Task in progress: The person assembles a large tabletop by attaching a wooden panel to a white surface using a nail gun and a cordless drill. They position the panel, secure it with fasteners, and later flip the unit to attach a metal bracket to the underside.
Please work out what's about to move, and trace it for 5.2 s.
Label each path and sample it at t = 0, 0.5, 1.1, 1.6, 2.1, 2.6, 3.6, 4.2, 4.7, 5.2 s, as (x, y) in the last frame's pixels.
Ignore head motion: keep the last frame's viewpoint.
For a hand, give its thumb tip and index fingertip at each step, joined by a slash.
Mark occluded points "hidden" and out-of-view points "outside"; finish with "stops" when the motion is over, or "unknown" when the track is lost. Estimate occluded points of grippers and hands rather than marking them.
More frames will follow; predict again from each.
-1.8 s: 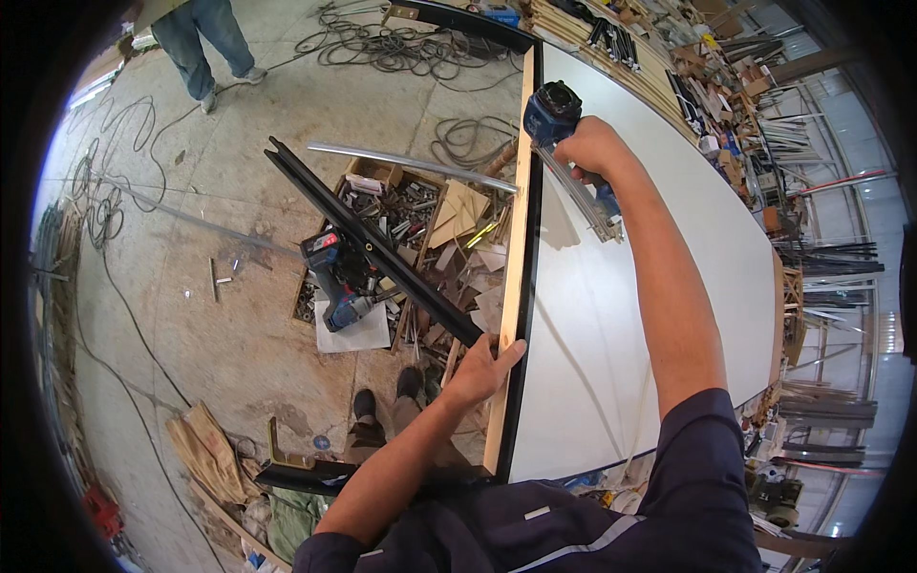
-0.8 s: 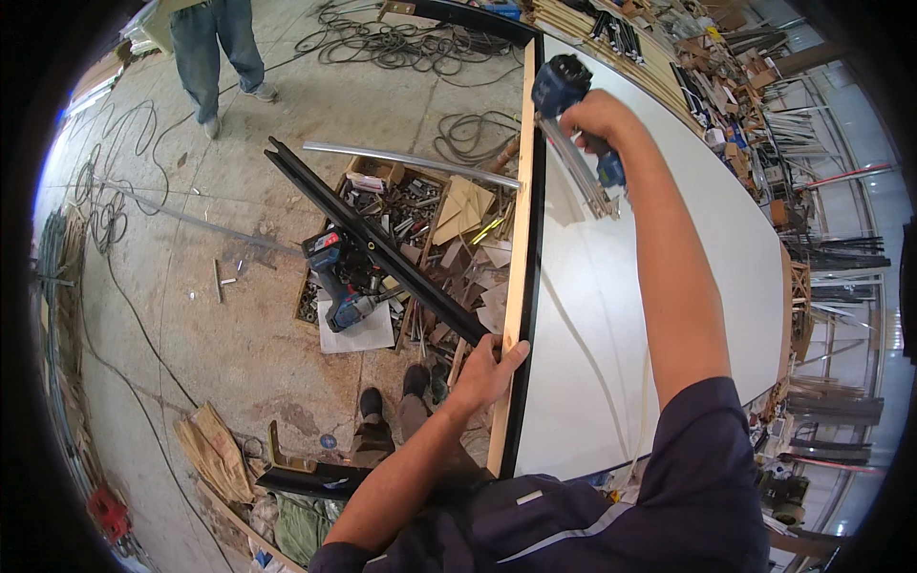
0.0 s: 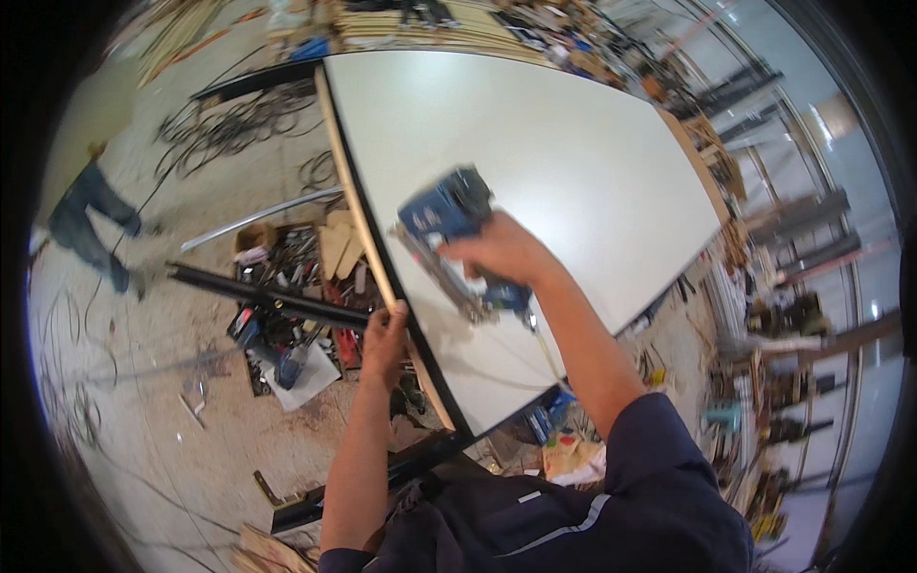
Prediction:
blue pneumatic nail gun: (456, 236) (617, 475) (594, 432) (574, 380) (539, 353) (535, 366) (564, 514) (556, 451) stops
left hand: (401, 304)/(401, 313) (375, 292)/(377, 296) (463, 472)/(460, 466) (516, 492)/(503, 487) (501, 503)/(488, 498) (471, 512)/(459, 509) (435, 513)/(426, 516) (446, 525)/(432, 525) (310, 554)/(312, 558) (318, 568)/(324, 570)
right hand: (451, 254)/(454, 252) (629, 479)/(628, 472) (617, 452)/(625, 441) (623, 413)/(631, 387) (571, 387)/(584, 361) (588, 414)/(598, 389) (578, 521)/(585, 513) (536, 480)/(537, 478) (496, 511)/(482, 505) (410, 486)/(397, 488)

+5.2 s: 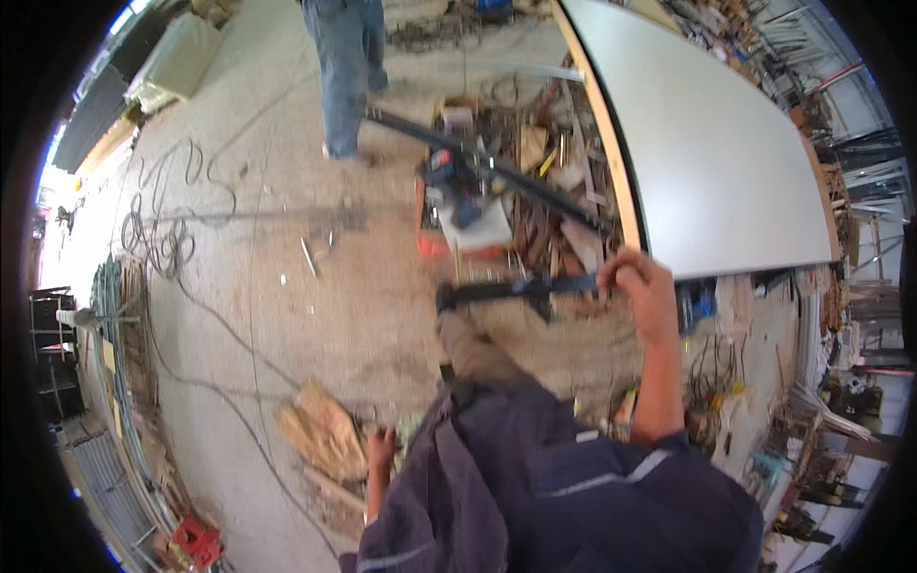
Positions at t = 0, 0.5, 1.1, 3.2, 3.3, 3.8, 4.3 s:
black caulking gun: hidden hidden hidden (774, 281) (772, 277) (796, 298) (816, 342)
left hand: (391, 428)/(394, 433) (332, 362)/(337, 368) (320, 288)/(325, 293) (752, 321)/(752, 308) (773, 297)/(781, 281) (757, 303)/(760, 288) (798, 347)/(804, 342)
right hand: (619, 275)/(607, 274) (522, 196)/(512, 183) (520, 266)/(534, 243) (791, 295)/(796, 289) (788, 290)/(792, 284) (788, 333)/(788, 333) (763, 442)/(753, 435)

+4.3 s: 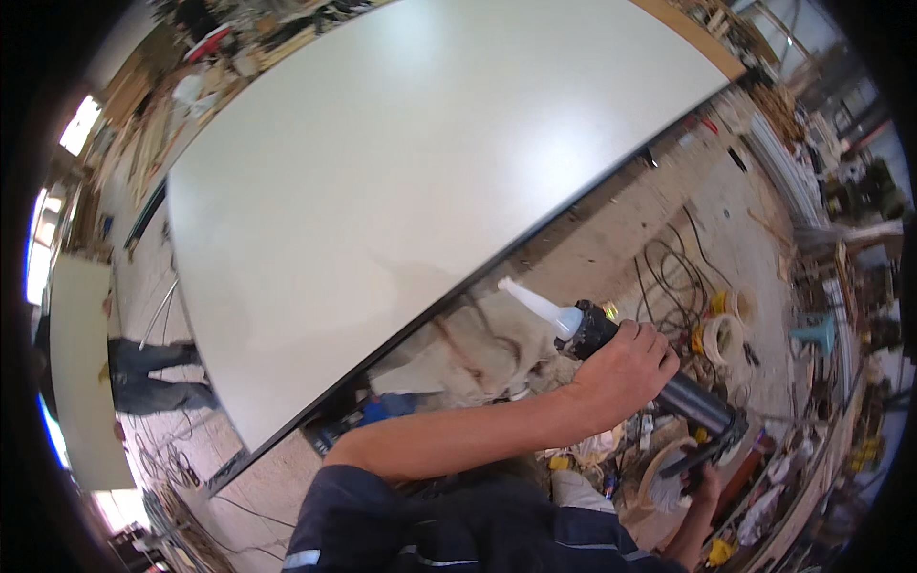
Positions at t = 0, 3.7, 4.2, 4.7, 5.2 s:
black caulking gun: (659, 381) (158, 307) (645, 455) (658, 325) (589, 241)
right hand: (709, 464)/(694, 450) (305, 420)/(275, 383) (604, 512)/(623, 478) (635, 366)/(640, 344) (583, 239)/(553, 236)

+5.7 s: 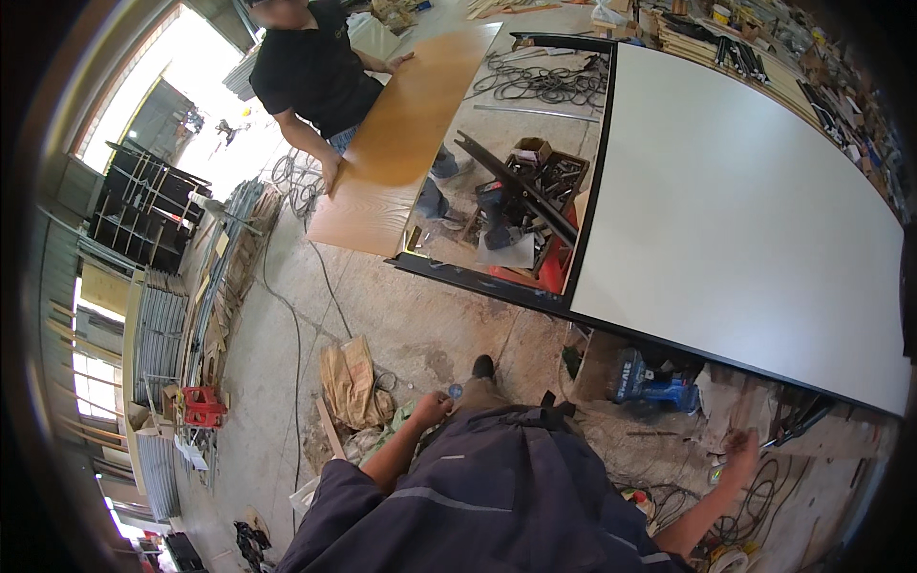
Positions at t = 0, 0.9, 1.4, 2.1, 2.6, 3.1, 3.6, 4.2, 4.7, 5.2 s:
wood-grain panel with pale back: (401, 136) (401, 136) (401, 136) (397, 141) (401, 140) (408, 142) (425, 148) (438, 143) (480, 158) (511, 155)
left hand: (451, 402)/(450, 405) (347, 301)/(354, 307) (291, 239)/(302, 244) (324, 205)/(337, 211) (330, 204)/(343, 208) (338, 205)/(349, 209) (341, 199)/(352, 203) (358, 195)/(374, 198) (388, 193)/(404, 202) (398, 198)/(411, 206)
right hand: (753, 433)/(745, 429) (506, 383)/(512, 380) (454, 255)/(456, 248) (441, 247)/(440, 243) (460, 263)/(458, 259) (458, 250)/(458, 250) (467, 176)/(494, 176) (519, 228)/(531, 228) (509, 346)/(510, 340) (503, 339)/(502, 329)

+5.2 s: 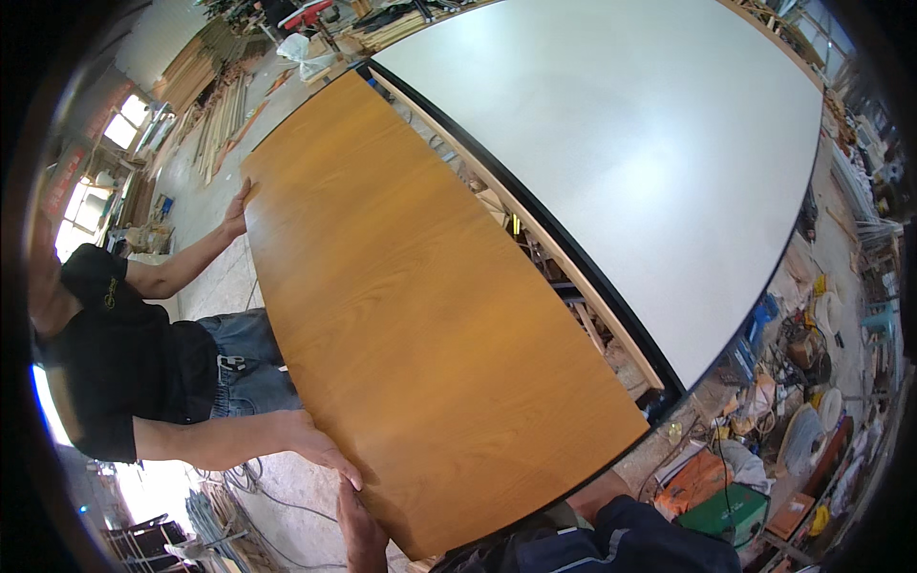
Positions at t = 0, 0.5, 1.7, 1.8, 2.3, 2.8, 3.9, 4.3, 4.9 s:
wood-grain panel with pale back: (415, 315) (440, 307) (470, 324) (470, 325) (432, 296) (428, 284) (449, 320) (468, 377) (459, 336)
left hand: (346, 478)/(362, 464) (353, 475)/(372, 459) (356, 461)/(378, 439) (354, 460)/(378, 440) (330, 419)/(357, 400) (296, 337)/(329, 326) (317, 402)/(337, 387) (329, 417)/(371, 398) (378, 457)/(408, 431)
right hand: (572, 446)/(559, 441) (592, 454)/(577, 449) (626, 409)/(608, 400) (644, 408)/(623, 398) (700, 387)/(670, 379) (717, 352)/(696, 338) (705, 344)/(687, 334) (718, 326)/(700, 317) (687, 411)/(670, 406)

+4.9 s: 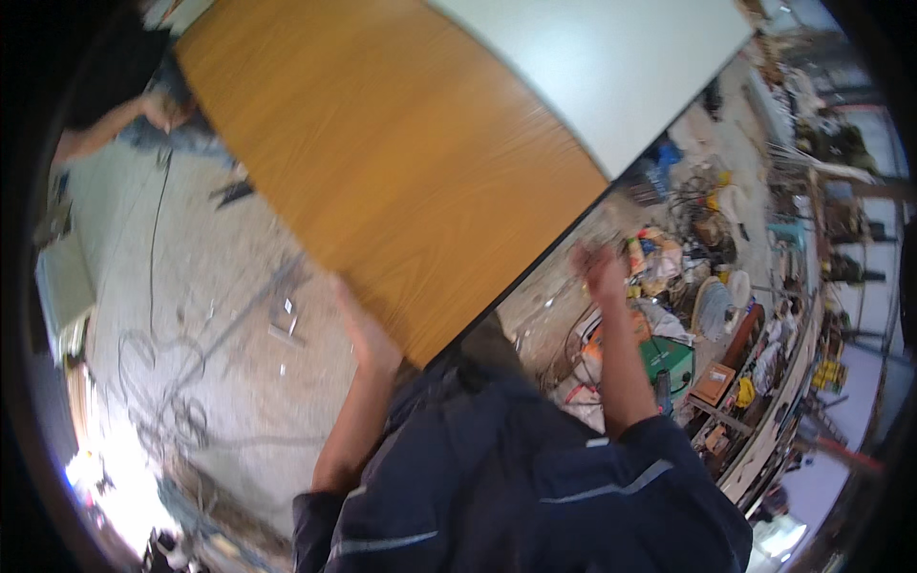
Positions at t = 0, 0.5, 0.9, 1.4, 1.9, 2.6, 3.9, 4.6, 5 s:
wood-grain panel with pale back: (394, 158) (388, 184) (417, 196) (393, 182) (387, 140) (398, 149) (406, 117) stops
left hand: (331, 283)/(354, 258) (267, 278)/(303, 257) (299, 212)/(312, 217) (306, 216)/(311, 219) (276, 213)/(292, 209) (301, 285)/(310, 271) (444, 362)/(446, 372) (488, 279)/(481, 295) (572, 286)/(554, 290)
right hand: (606, 239)/(589, 236) (600, 336)/(583, 339) (558, 228)/(533, 221) (543, 224)/(530, 215) (540, 238)/(528, 230) (631, 202)/(615, 171) (607, 188)/(580, 162) (685, 170)/(689, 147) (657, 194)/(652, 175)

